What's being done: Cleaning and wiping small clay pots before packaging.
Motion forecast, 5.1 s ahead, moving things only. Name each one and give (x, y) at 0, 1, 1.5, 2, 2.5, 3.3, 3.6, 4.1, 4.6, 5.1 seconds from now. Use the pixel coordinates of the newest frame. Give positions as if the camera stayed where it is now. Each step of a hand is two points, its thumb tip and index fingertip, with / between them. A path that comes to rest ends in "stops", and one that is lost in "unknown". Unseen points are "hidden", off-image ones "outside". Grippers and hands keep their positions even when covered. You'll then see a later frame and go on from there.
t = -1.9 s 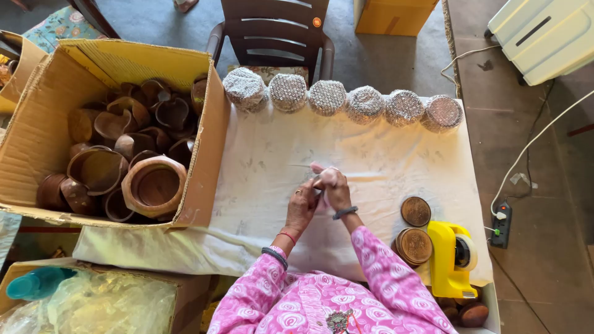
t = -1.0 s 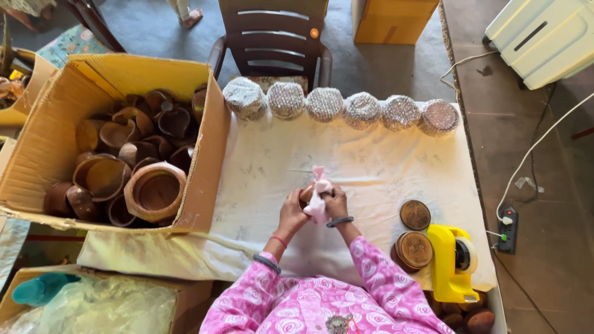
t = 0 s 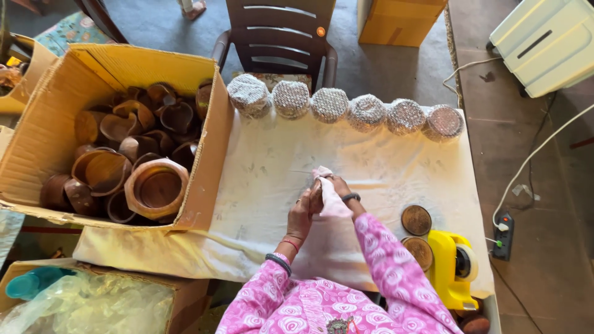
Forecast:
pink wiping cloth: (330, 197) (310, 209) (328, 206) (327, 174) (315, 183) (314, 189) (320, 187) (321, 187) (340, 179) (343, 187)
left hand: (310, 205)/(309, 188) (320, 215)/(317, 194) (316, 225)/(308, 195) (322, 197)/(311, 175) (315, 205)/(304, 192) (318, 210)/(308, 193) (318, 211)/(307, 191) (318, 205)/(318, 190) (317, 188)/(333, 186) (290, 191)/(315, 185)
right hand: (325, 177)/(322, 178) (318, 208)/(321, 191) (344, 199)/(341, 195) (331, 188)/(325, 167) (319, 204)/(313, 186) (320, 196)/(312, 182) (318, 196)/(322, 179) (330, 192)/(326, 181) (335, 185)/(337, 174) (357, 198)/(357, 177)

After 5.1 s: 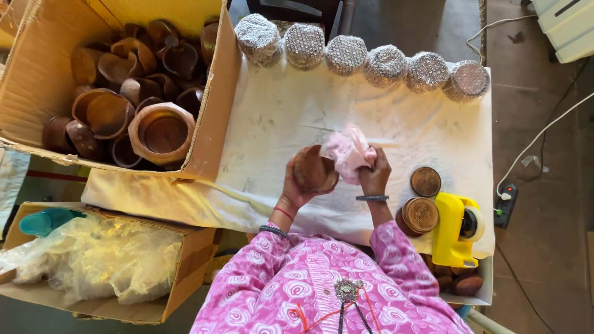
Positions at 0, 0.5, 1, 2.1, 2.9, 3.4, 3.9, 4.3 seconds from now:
small brown pot with wavy rim: (315, 170) (317, 169) (318, 185) (314, 178) (309, 170) (315, 170) (320, 165) (324, 157)
pink wiping cloth: (349, 153) (315, 162) (335, 170) (325, 175) (319, 172) (324, 167) (331, 162) (331, 155)
left hand: (293, 154)/(320, 150) (301, 154)/(323, 150) (303, 164)/(327, 163) (305, 158)/(328, 163) (297, 155)/(320, 155) (304, 155)/(325, 157) (311, 149)/(330, 146) (312, 145)/(329, 140)
right hand: (362, 165)/(364, 143) (319, 193)/(315, 168) (338, 168)/(340, 152) (320, 194)/(316, 184) (309, 184)/(311, 175) (321, 178)/(318, 164) (329, 167)/(323, 155) (328, 163)/(323, 151)

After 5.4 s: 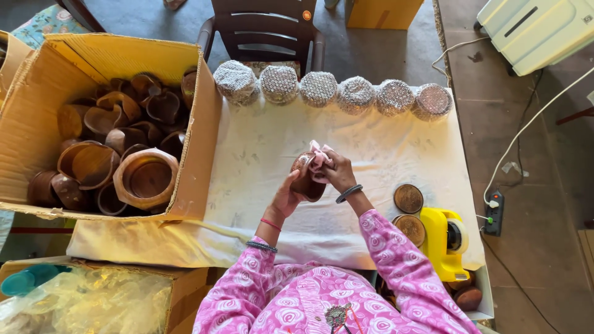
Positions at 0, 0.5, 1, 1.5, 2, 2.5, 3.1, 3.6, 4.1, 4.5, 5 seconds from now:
small brown pot with wavy rim: (307, 178) (310, 175) (314, 170) (318, 169) (313, 177) (314, 180) (307, 178) (307, 179) (302, 185) (299, 197) (306, 184)
pink wiping cloth: (320, 160) (345, 153) (322, 172) (316, 189) (313, 159) (328, 168) (307, 164) (304, 163) (303, 166) (301, 171) (307, 165)
left hand: (296, 170)/(309, 163) (305, 168)/(296, 163) (316, 173)/(309, 152) (318, 177)/(314, 151) (317, 186)/(309, 170) (308, 182)/(306, 158) (314, 178)/(311, 169) (307, 183)/(304, 178) (301, 185)/(295, 171) (307, 191)/(300, 185) (316, 181)/(311, 172)
right hand: (317, 168)/(320, 149) (342, 161)/(352, 146) (319, 182)/(315, 176) (317, 193)/(313, 183) (320, 159)/(319, 150) (341, 160)/(333, 163) (319, 174)/(317, 164) (317, 174)/(314, 169) (311, 167)/(305, 166) (313, 180)/(310, 170) (316, 177)/(312, 164)

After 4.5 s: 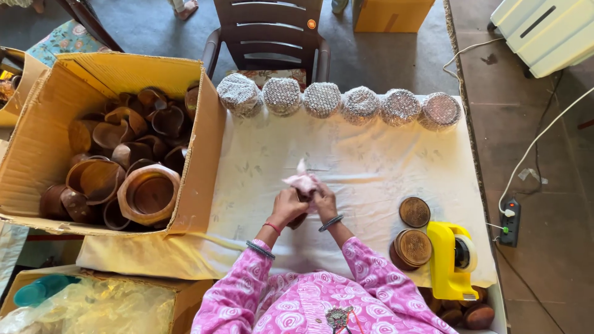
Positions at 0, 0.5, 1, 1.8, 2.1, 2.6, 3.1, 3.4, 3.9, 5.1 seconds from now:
small brown pot with wavy rim: (300, 208) (307, 194) (312, 191) (308, 196) (311, 194) (308, 195) (296, 197) (303, 183) (310, 178) (323, 181)
pink wiping cloth: (303, 181) (306, 176) (310, 166) (307, 180) (319, 184) (313, 182) (316, 209) (337, 202) (326, 201) (347, 206)
left hand: (307, 201)/(300, 195) (317, 191)/(312, 182) (317, 196)/(305, 184) (312, 200)/(307, 188) (316, 205)/(306, 187) (316, 202)/(305, 186) (281, 192)/(284, 188) (295, 188)/(309, 186) (312, 190)/(322, 188) (317, 178)/(321, 174)
right hand: (314, 190)/(311, 180) (315, 189)/(311, 176) (316, 172)/(317, 163) (304, 185)/(305, 180) (314, 173)/(314, 176) (310, 175)/(310, 174) (314, 182)/(306, 187) (346, 175)/(336, 186) (321, 197)/(331, 182) (332, 204)/(344, 190)

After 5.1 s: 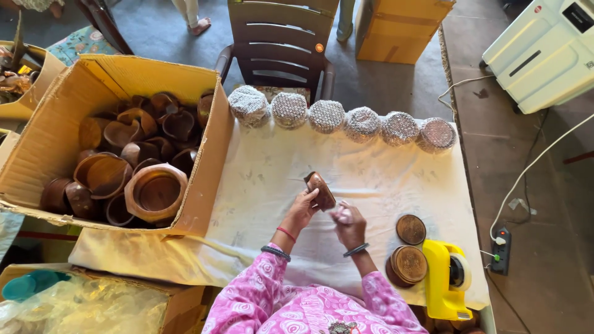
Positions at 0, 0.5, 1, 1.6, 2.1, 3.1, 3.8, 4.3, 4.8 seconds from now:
small brown pot with wavy rim: (320, 191) (303, 204) (314, 198) (321, 200) (323, 198) (334, 199) (330, 211) stops
pink wiping cloth: (343, 215) (303, 189) (326, 185) (329, 176) (328, 184) (344, 195) (334, 196) (340, 188) (339, 190)
left hand: (315, 187)/(319, 184) (293, 187)/(305, 187) (295, 184)/(306, 185) (320, 185)/(327, 193) (318, 179)/(324, 195) (321, 185)/(322, 203) (339, 221)/(339, 209) (333, 229)/(333, 218) (331, 231)/(330, 221)
right hand: (328, 213)/(340, 199) (294, 197)/(298, 184) (328, 178)/(325, 179) (330, 171)/(330, 168) (320, 187)/(326, 179) (351, 183)/(349, 188) (332, 195)/(336, 187) (341, 185)/(339, 184) (341, 185)/(339, 184)

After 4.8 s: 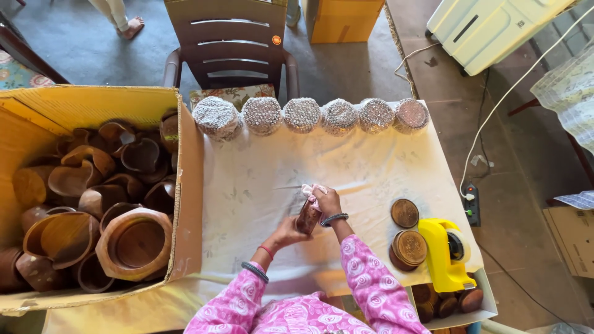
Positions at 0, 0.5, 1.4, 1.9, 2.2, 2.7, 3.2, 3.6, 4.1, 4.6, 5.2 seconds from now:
small brown pot with wavy rim: (308, 216) (313, 193) (313, 209) (319, 213) (317, 195) (319, 205) (315, 206) (314, 204) (304, 199) (315, 201) (313, 203)
pink wiping cloth: (313, 193) (309, 200) (315, 188) (322, 193) (319, 204) (327, 190) (329, 206) (344, 205) (310, 195) stops
left hand: (313, 237)/(310, 227) (316, 215)/(314, 208) (315, 227)/(314, 218) (319, 231)/(321, 214) (312, 193)/(322, 194) (318, 202)/(319, 214) (300, 192)/(296, 198) (303, 204)/(301, 187) (298, 204)/(291, 190) (301, 204)/(296, 194) (308, 206)/(295, 195)
right hand: (314, 188)/(312, 187) (307, 205)/(306, 192) (317, 185)/(319, 177) (323, 185)/(319, 184) (322, 204)/(328, 192) (330, 183)/(331, 180) (331, 193)/(328, 193) (360, 187)/(358, 188) (314, 207)/(309, 190) (308, 198)/(310, 186) (312, 197)/(312, 190)

